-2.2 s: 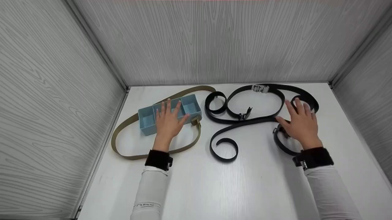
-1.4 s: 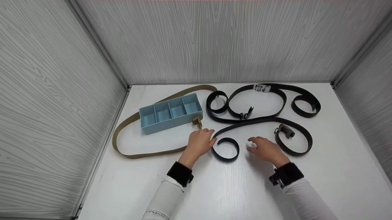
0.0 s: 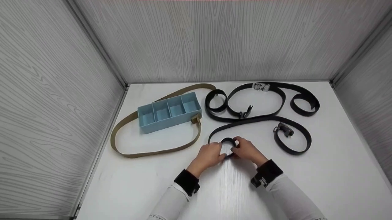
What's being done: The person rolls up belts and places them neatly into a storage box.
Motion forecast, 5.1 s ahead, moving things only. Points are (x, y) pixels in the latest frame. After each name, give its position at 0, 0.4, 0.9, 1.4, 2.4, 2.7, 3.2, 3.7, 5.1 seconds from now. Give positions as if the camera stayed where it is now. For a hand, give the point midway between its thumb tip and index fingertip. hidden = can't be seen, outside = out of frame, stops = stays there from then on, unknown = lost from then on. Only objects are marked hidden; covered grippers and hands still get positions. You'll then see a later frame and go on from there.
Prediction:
black belt with dark gray buckle: (260, 119) (258, 120) (257, 120) (254, 120) (252, 120) (251, 122) (252, 122) (252, 121) (246, 124)
left hand: (219, 149) (215, 152) (216, 148) (210, 141) (210, 137) (207, 136) (207, 138) (206, 139) (212, 141)
right hand: (230, 142) (226, 144) (228, 140) (222, 141) (219, 140) (249, 133) (299, 140) unknown

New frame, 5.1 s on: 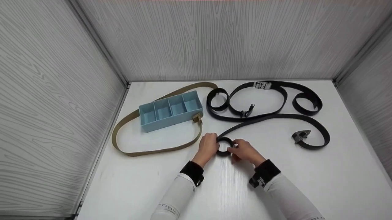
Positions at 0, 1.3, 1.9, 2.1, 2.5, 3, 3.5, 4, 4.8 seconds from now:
black belt with dark gray buckle: (248, 123) (242, 126) (239, 128) (239, 128) (239, 131) (238, 130) (235, 131) stops
left hand: (213, 140) (215, 140) (218, 140) (220, 140) stops
right hand: (226, 145) (226, 142) (230, 144) (230, 144) (232, 146) (233, 144) (233, 146) (233, 142) (236, 144)

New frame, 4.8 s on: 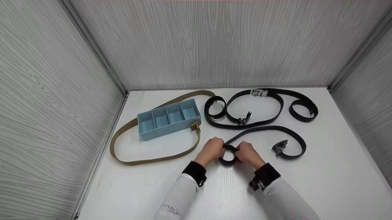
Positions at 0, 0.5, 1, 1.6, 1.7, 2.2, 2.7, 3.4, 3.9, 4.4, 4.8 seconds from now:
right hand: (233, 152) (233, 153) (230, 150) (231, 150) (230, 149) (233, 152) (231, 153) (231, 150) (230, 147) (271, 143) (286, 146)

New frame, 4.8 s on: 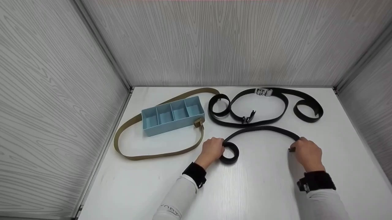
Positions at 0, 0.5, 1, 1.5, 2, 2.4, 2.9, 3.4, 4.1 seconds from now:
right hand: (289, 146) (285, 140) (236, 147) (233, 149) (233, 148) (233, 148) (233, 147) (236, 150) (239, 151)

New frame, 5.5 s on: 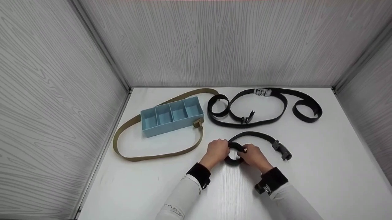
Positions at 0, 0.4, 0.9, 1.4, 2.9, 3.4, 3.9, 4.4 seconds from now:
right hand: (237, 149) (236, 149) (235, 147) (236, 147) (238, 148) (238, 149) (239, 142) (243, 140)

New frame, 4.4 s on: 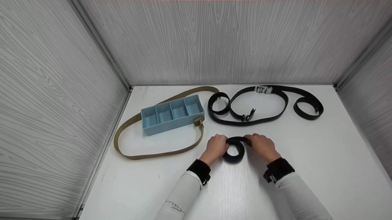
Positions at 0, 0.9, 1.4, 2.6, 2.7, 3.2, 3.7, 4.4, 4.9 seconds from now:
black belt with dark gray buckle: (235, 147) (235, 149) (237, 144) (234, 146) (234, 146) (232, 144) (212, 136) (158, 114) (145, 113)
left hand: (223, 142) (223, 141) (226, 135) (232, 137) (232, 138) (228, 137) (206, 128) (153, 108) (140, 106)
right hand: (244, 138) (238, 142) (240, 138) (236, 134) (235, 135) (234, 133) (237, 139) (243, 148) (248, 149)

